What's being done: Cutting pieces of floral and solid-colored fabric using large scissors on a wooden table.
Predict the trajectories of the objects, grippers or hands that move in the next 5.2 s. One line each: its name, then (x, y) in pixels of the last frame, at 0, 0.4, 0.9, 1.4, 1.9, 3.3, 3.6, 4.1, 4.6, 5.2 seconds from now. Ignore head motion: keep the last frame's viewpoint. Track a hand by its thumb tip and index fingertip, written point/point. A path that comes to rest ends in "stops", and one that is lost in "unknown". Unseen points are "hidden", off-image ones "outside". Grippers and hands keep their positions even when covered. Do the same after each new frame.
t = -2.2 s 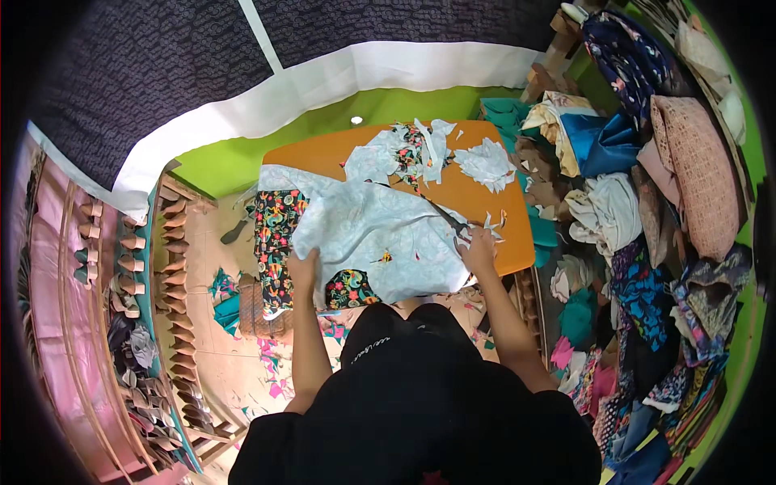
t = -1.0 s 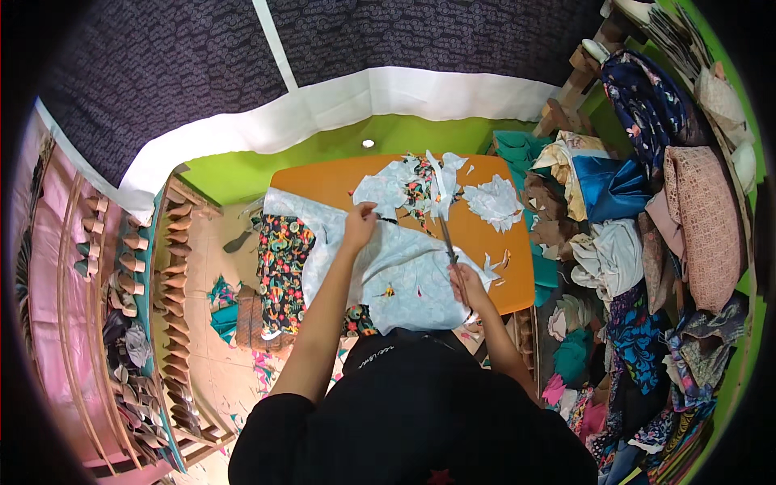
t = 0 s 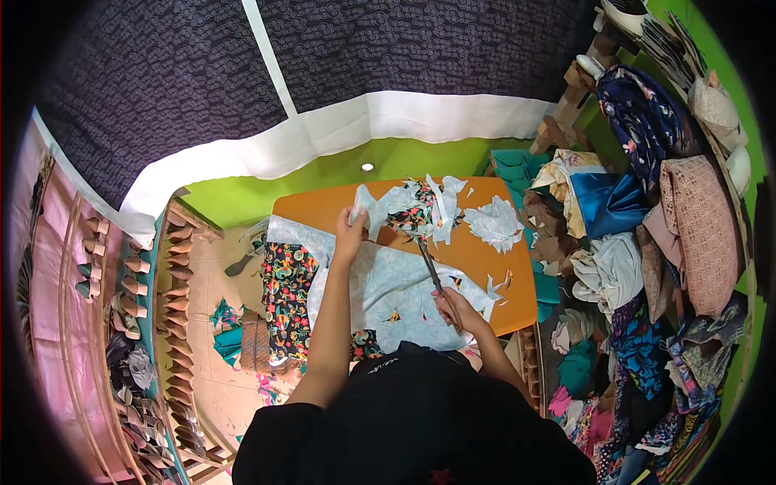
large metal scissors: (439, 286) (427, 304) (425, 317) (437, 307) (461, 268) (464, 315) (453, 339) (444, 331) (442, 319) (440, 321)
small pale-backed fabric piece: (380, 207) (372, 225) (376, 246) (382, 252) (406, 274) (407, 275) (395, 256) (404, 265) stops
left hand: (363, 211)/(361, 214) (353, 222)/(355, 212) (352, 236)/(371, 231) (351, 236)/(373, 230) (378, 258)/(397, 249) (382, 268)/(387, 269) (375, 264)/(377, 262) (377, 269)/(395, 262) (392, 279)/(409, 264) (415, 281)/(415, 267)
right hand: (436, 302)/(433, 297) (437, 316)/(419, 316) (445, 328)/(412, 330) (450, 320)/(428, 318) (430, 283)/(446, 279) (485, 332)/(457, 327) (482, 354)/(444, 354) (465, 351)/(436, 342) (452, 345)/(430, 335) (449, 356)/(426, 333)

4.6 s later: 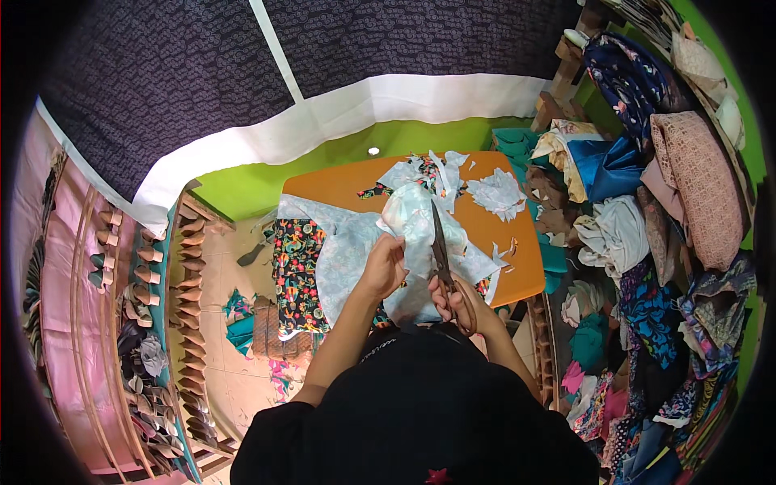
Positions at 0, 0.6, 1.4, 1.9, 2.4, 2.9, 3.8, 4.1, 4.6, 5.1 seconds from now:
small pale-backed fabric piece: (413, 218) (407, 215) (407, 215) (408, 215) (407, 215) (405, 214) (398, 218) stops
left hand: (396, 235)/(413, 222) (417, 231)/(417, 220) (416, 232)/(415, 217) (416, 231)/(414, 216) (417, 230)/(415, 216) (416, 231)/(413, 218) (411, 227)/(410, 221) (410, 228)/(409, 222) (409, 227)/(407, 223) (414, 232)/(412, 226)
right hand: (455, 293)/(434, 291) (451, 300)/(430, 288) (453, 304)/(437, 290) (436, 294)/(440, 297) (443, 299)/(438, 292) (432, 298)/(443, 295) (437, 298)/(437, 296) (432, 297)/(439, 295) stops

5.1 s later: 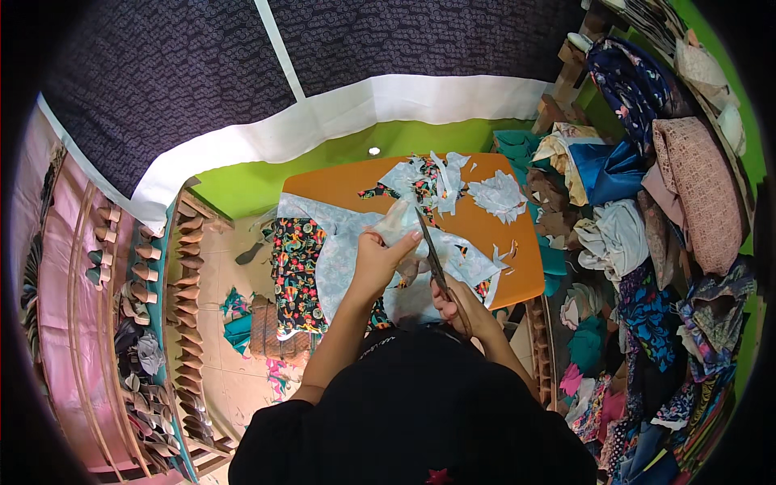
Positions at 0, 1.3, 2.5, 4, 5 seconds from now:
left hand: (418, 233)/(415, 227) (416, 233)/(413, 229) (413, 237)/(410, 234) (398, 252)/(386, 218) (393, 235)/(384, 188)

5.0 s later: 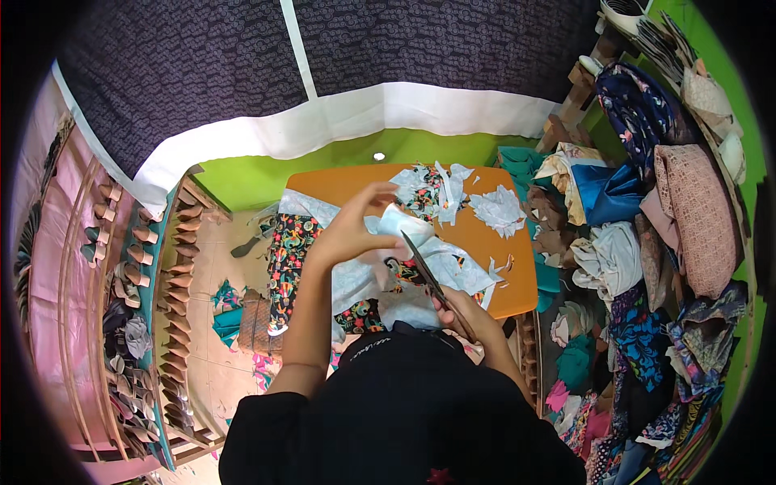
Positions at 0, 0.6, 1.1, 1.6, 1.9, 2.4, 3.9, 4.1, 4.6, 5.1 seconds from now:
left hand: (396, 238)/(392, 192) (401, 262)/(429, 279) (396, 247)/(395, 240) (396, 230)/(389, 221) (415, 245)/(386, 215) (415, 243)/(387, 211) (410, 240)/(383, 207) (405, 232)/(389, 212) (409, 237)/(394, 215) (408, 237)/(395, 215)
right hand: (435, 307)/(440, 306) (438, 293)/(437, 303) (440, 291)/(432, 305) (445, 299)/(431, 303) (442, 297)/(430, 302) (431, 294)/(432, 299) (439, 303)/(440, 300) (434, 300)/(438, 299) (450, 302)/(430, 299) (445, 305)/(435, 300)

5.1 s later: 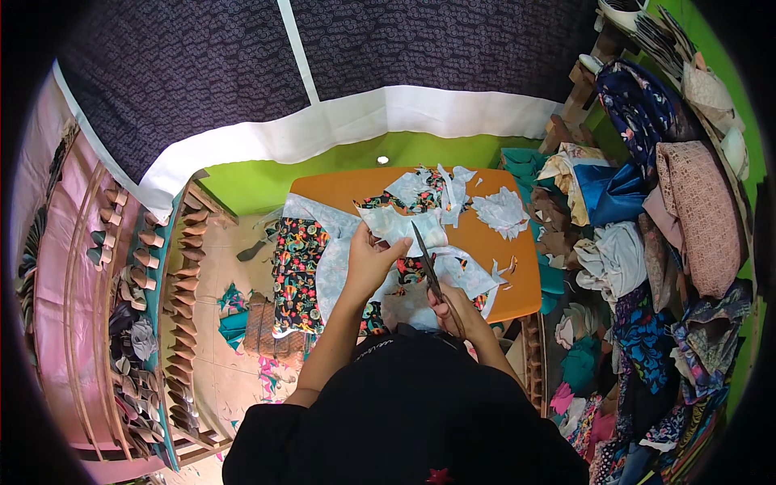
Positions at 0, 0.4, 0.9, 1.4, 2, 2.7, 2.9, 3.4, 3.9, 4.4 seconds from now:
right hand: (444, 308)/(436, 302) (445, 294)/(430, 298) (443, 308)/(434, 301) (430, 306)/(439, 303) (431, 304)/(439, 303) (431, 303)/(433, 301) (440, 308)/(432, 301) (446, 300)/(436, 304) (434, 291)/(430, 300) (443, 311)/(436, 301)

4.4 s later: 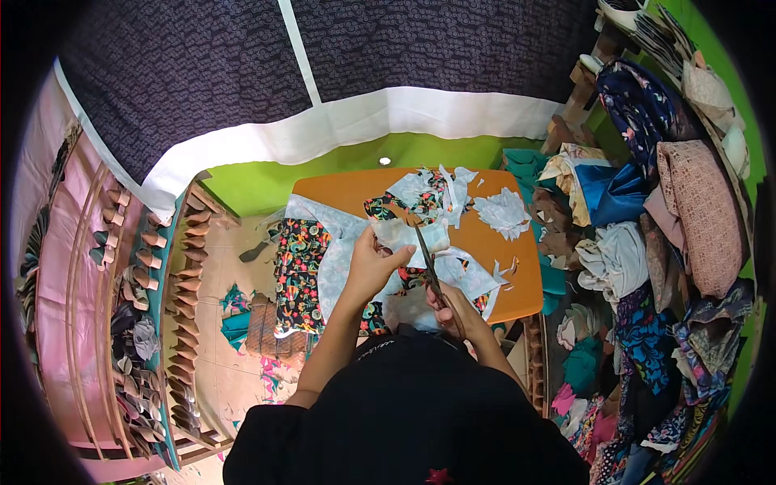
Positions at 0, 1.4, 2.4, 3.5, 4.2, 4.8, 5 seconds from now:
right hand: (443, 311)/(437, 301) (437, 298)/(429, 292) (430, 292)/(439, 301) (437, 302)/(435, 298) (427, 300)/(433, 298) (433, 291)/(436, 297) (434, 290)/(437, 298)

